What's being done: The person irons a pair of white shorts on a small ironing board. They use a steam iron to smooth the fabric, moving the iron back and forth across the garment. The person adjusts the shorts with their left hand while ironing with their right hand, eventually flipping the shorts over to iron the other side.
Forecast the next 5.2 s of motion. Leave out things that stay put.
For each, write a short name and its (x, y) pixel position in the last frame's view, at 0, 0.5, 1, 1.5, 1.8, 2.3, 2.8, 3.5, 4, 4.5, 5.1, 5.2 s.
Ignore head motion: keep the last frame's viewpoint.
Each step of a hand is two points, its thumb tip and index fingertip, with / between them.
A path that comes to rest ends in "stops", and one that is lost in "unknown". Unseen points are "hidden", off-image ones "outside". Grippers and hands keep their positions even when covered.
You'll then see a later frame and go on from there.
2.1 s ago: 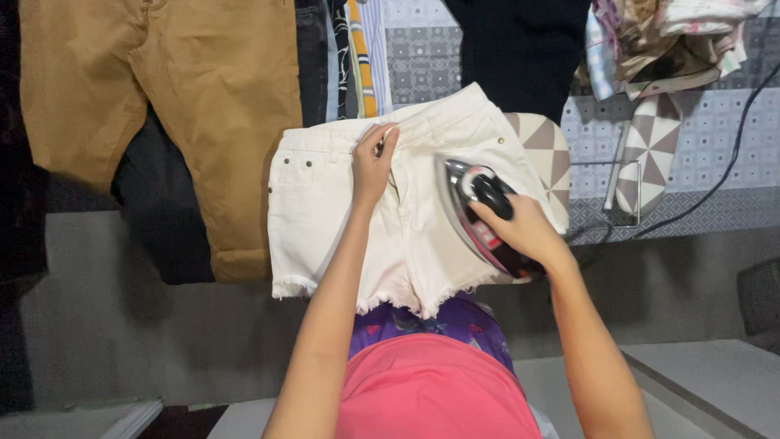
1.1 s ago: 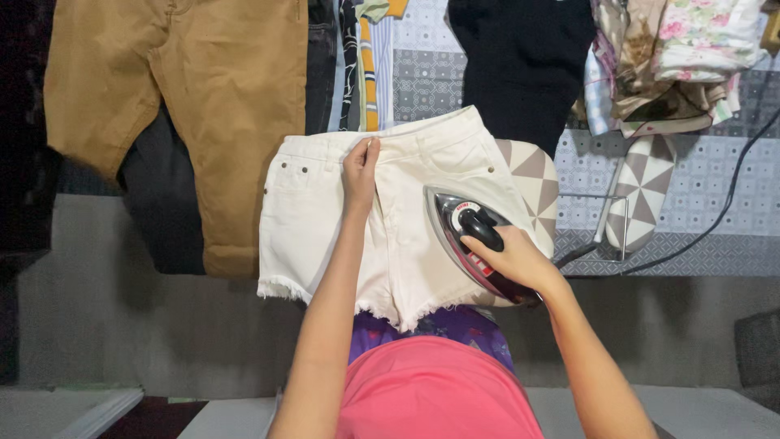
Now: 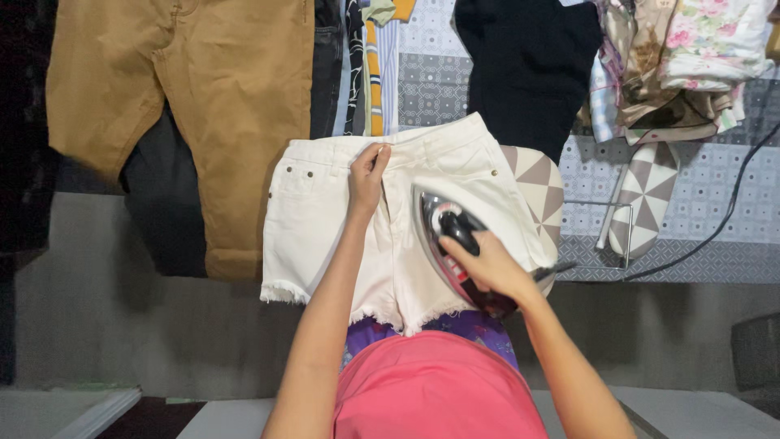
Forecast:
black and red steam iron: (462, 248) (458, 253) (448, 243) (493, 248) (465, 236) (449, 252) (455, 260) (501, 246) (481, 217) (482, 214) (475, 223) (473, 233)
right hand: (446, 244)/(457, 264) (441, 246)/(449, 258) (435, 236)/(445, 248) (485, 241)/(500, 261) (450, 229)/(461, 250) (439, 248)/(448, 271) (444, 257)/(458, 260) (498, 231)/(502, 250) (475, 194)/(485, 208) (476, 187)/(482, 220) (466, 200)/(478, 235) (466, 211)/(478, 247)

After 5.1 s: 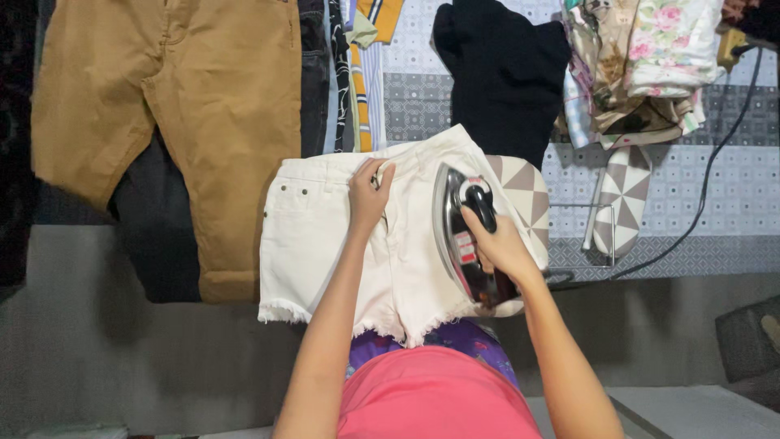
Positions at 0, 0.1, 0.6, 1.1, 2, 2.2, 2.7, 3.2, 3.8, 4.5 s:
black and red steam iron: (474, 234) (471, 244) (478, 243) (468, 229) (523, 300) (603, 298) (635, 239) (634, 236) (620, 243) (654, 246)
left hand: (392, 166)/(388, 163) (392, 166)/(388, 164) (391, 166)/(387, 163) (390, 167)/(386, 163) (392, 170)/(388, 166) (393, 170)/(389, 166) (385, 173)/(381, 169) (385, 173)/(380, 169) (387, 174)/(382, 170) (377, 232)/(366, 203)
right hand: (464, 212)/(478, 246) (465, 222)/(479, 257) (477, 220)/(485, 251) (463, 210)/(473, 237) (504, 307)/(510, 301) (583, 287)/(587, 307) (603, 222)/(604, 244) (598, 220)/(601, 244) (598, 222)/(593, 237) (467, 234)/(476, 197)

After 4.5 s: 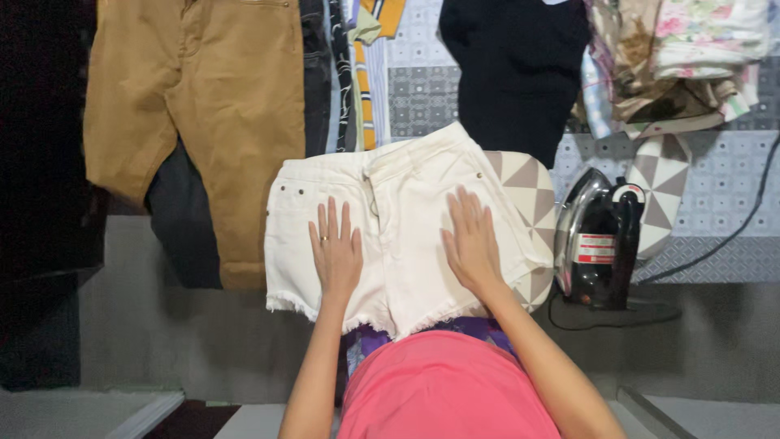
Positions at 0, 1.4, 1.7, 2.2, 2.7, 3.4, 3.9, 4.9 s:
white frayed denim shorts: (400, 234) (429, 226) (475, 154) (459, 230) (462, 208) (457, 213) (455, 213) (481, 196)
small triangle-patterned ironing board: (526, 201) (526, 201) (526, 201) (406, 261) (402, 265) (397, 269) (396, 269) (441, 330)
left hand: (357, 230)/(345, 202) (299, 219)/(290, 215) (331, 188)/(323, 178) (329, 202)/(321, 191) (323, 205)/(313, 202) (321, 208)/(310, 213) (319, 209)/(308, 214) (378, 100)/(376, 62)
right hand: (444, 233)/(452, 195) (538, 171)/(538, 156) (645, 118)/(659, 94) (521, 203)/(521, 189) (514, 157)/(526, 137) (506, 156)/(514, 147) (500, 155)/(502, 143) (629, 102)/(619, 85)

